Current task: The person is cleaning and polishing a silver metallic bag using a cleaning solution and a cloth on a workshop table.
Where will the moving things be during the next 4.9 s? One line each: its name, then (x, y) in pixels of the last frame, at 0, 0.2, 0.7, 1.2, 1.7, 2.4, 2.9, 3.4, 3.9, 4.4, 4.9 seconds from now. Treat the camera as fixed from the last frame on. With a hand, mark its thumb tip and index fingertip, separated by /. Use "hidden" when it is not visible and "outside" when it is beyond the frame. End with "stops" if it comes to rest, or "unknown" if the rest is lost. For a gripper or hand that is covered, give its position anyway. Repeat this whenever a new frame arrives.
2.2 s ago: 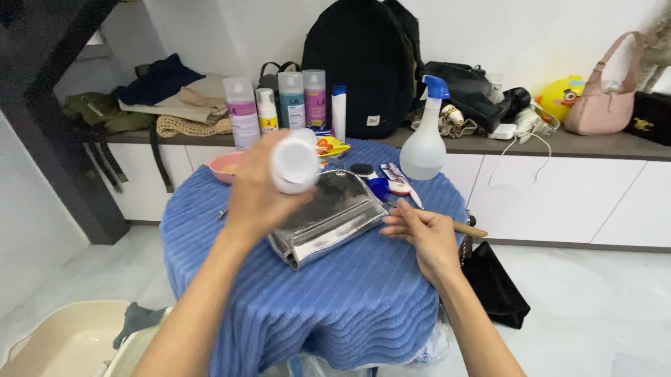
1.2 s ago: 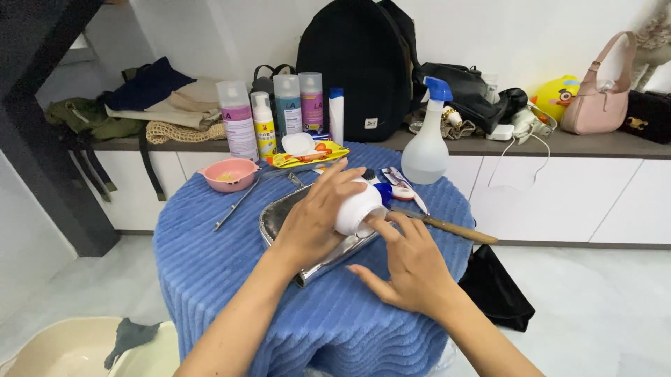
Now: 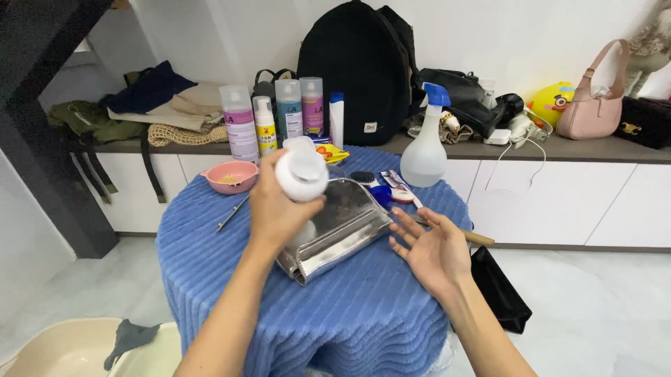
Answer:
white cream jar: (301, 175) (310, 188) (320, 193) (318, 192) (326, 199) (330, 202) (329, 202) (329, 202) (329, 200) (277, 178) (271, 180)
left hand: (320, 202)/(285, 153) (324, 215)/(300, 164) (323, 214)/(314, 167) (325, 213)/(311, 165) (324, 215)/(323, 174) (323, 222)/(332, 178) (325, 222)/(332, 179) (324, 220)/(331, 179) (324, 221)/(327, 176) (290, 199)/(259, 158) (285, 198)/(254, 159)
right hand: (425, 213)/(421, 213) (416, 213)/(418, 210) (374, 261)/(385, 211) (360, 270)/(375, 204) (358, 250)/(343, 212) (364, 246)/(341, 216) (368, 245)/(339, 215) (371, 243)/(342, 210) (370, 243)/(359, 197) (357, 290)/(343, 250) (345, 282)/(355, 242)

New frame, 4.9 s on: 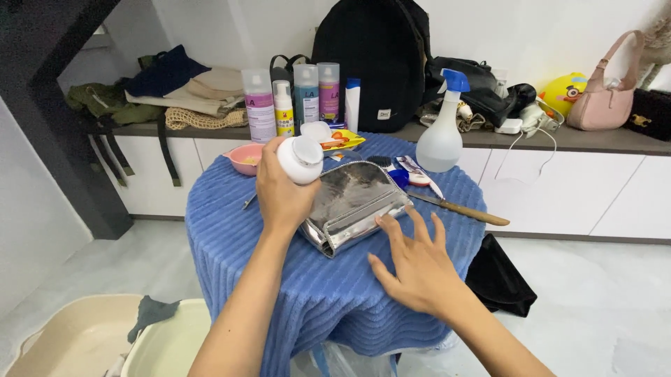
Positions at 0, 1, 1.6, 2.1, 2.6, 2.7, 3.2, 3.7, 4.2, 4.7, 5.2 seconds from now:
white cream jar: (299, 160) (233, 182) (220, 186) (215, 197) stops
silver metallic bag: (351, 205) (351, 205) (351, 205) (351, 205) (362, 195) (361, 193) (363, 187) (358, 192) stops
left hand: (312, 178)/(284, 139) (261, 177)/(200, 168) (242, 193)/(179, 166) (297, 236)/(285, 168) (319, 241)/(336, 183) (319, 246)/(334, 187) (340, 228)/(349, 189) (338, 231)/(345, 194) (334, 228)/(339, 190) (335, 231)/(340, 189) (339, 231)/(341, 190)
right hand: (371, 258)/(379, 221) (430, 197)/(432, 192) (419, 198)/(425, 191) (424, 202)/(428, 190) (432, 165)/(445, 141) (426, 156)/(443, 133) (413, 195)/(426, 151) (391, 227)/(386, 190) (372, 225)/(381, 174) (362, 244)/(353, 199) (358, 229)/(359, 193)

